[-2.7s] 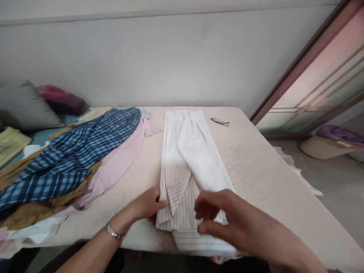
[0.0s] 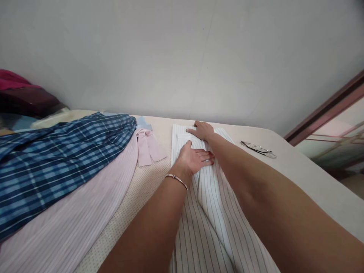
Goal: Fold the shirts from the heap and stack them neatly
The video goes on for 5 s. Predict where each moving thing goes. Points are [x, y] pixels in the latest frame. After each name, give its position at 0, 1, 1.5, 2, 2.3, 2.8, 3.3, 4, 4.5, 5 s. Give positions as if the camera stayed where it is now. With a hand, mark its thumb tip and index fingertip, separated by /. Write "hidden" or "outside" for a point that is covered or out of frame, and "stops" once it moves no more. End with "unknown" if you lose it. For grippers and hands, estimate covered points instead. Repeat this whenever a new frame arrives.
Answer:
white pinstriped shirt: [209, 205] [238, 237] [233, 241] [229, 241] [229, 243] [233, 252] [236, 255] [230, 253] [226, 247] [225, 245]
left hand: [190, 141]/[204, 150] [187, 154]/[191, 154] [191, 170]/[193, 159] [187, 156]/[187, 151] [190, 156]/[184, 153] [214, 187]/[217, 180] [204, 160]/[203, 158] [179, 153]/[173, 148] [172, 152]/[166, 149] [176, 152]/[171, 148]
right hand: [187, 130]/[195, 127] [271, 167]/[277, 176] [252, 166]/[253, 165] [243, 154]/[239, 147] [243, 154]/[241, 149] [242, 189]/[230, 183] [234, 192]/[228, 191] [239, 166]/[235, 157] [243, 157]/[245, 157] [243, 157]/[242, 153]

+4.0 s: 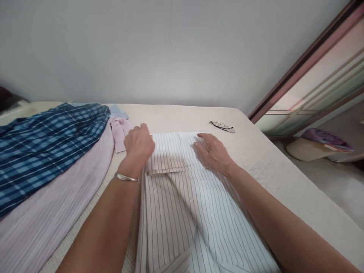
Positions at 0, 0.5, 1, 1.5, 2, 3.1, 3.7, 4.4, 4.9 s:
white pinstriped shirt: [189, 201] [190, 199] [190, 198] [190, 198] [190, 197] [209, 258] [203, 261] outside outside
left hand: [151, 136]/[147, 133] [147, 137]/[142, 135] [151, 137]/[146, 134] [152, 135]/[151, 133] [170, 139]/[168, 128] outside outside unknown
right hand: [198, 141]/[199, 134] [207, 134]/[210, 134] [207, 134]/[207, 131] [205, 134]/[206, 132] [190, 134]/[191, 126] outside outside outside unknown

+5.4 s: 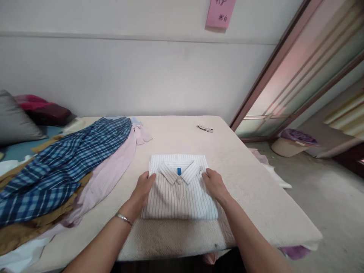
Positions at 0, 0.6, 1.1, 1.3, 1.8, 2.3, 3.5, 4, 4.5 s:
white pinstriped shirt: [180, 188] [180, 186] [180, 185] [181, 186] [180, 186] [181, 186] [238, 190] [246, 191] [250, 191]
left hand: [158, 173]/[158, 175] [156, 172]/[157, 168] [154, 172]/[150, 164] [173, 186]/[168, 170] [174, 191]/[169, 175] [152, 175]/[149, 170] [223, 185]/[219, 177] [241, 200]/[230, 189] [229, 184]/[216, 175]
right hand: [204, 171]/[207, 177] [206, 166]/[204, 170] [206, 167]/[208, 168] [195, 170]/[199, 165] [186, 176]/[193, 163] [205, 167]/[208, 166] [276, 185]/[273, 180] [281, 189]/[284, 188] [279, 175]/[281, 172]

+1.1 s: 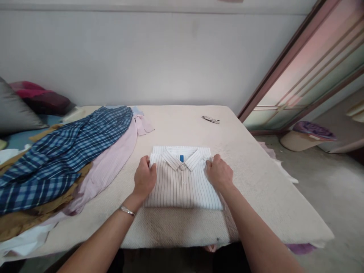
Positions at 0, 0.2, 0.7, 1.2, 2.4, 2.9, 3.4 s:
white pinstriped shirt: [183, 178] [184, 179] [183, 179] [183, 179] [244, 185] [253, 186] [257, 187]
left hand: [155, 164]/[151, 156] [175, 180]/[170, 163] [176, 184]/[171, 167] [153, 167]/[150, 162] [229, 180]/[224, 171] [248, 196]/[236, 184] [236, 179]/[221, 169]
right hand: [210, 161]/[213, 162] [199, 163]/[203, 159] [189, 169]/[197, 156] [210, 161]/[213, 160] [288, 181]/[284, 176] [291, 185]/[295, 184] [292, 171]/[295, 168]

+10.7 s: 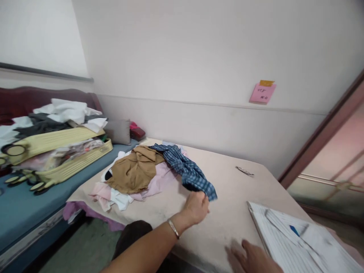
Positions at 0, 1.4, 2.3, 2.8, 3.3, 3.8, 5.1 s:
blue plaid shirt: [187, 170] [194, 186] [187, 177] [194, 174] [196, 174] [196, 174] [196, 177]
left hand: [206, 198]/[204, 205] [172, 186]/[173, 186] [167, 169]/[166, 173] [179, 169]/[177, 171] [188, 173]/[187, 175] [189, 173]/[190, 175] [207, 208]/[208, 209]
right hand: [236, 237]/[239, 242] [226, 206]/[226, 209] [221, 211]/[220, 212] [207, 209]/[210, 209] [202, 208]/[206, 205] [203, 209]/[204, 208] [214, 201]/[214, 199]

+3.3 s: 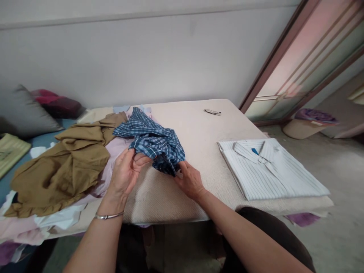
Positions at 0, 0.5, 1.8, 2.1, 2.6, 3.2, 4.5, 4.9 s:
blue plaid shirt: [155, 142] [154, 141] [156, 145] [157, 143] [160, 142] [164, 147] [161, 151] [159, 150]
left hand: [136, 149]/[137, 152] [139, 147]/[143, 148] [178, 174]/[179, 175] [185, 177]/[182, 175] [168, 159]/[166, 158] [168, 171]/[168, 160] [150, 176]/[151, 170] [147, 166]/[146, 165]
right hand: [174, 174]/[177, 169] [174, 176]/[175, 174] [183, 165]/[183, 163] [188, 161]/[187, 159] [190, 160]/[189, 156] [188, 167]/[182, 161] [202, 157]/[204, 161] [205, 156]/[205, 158]

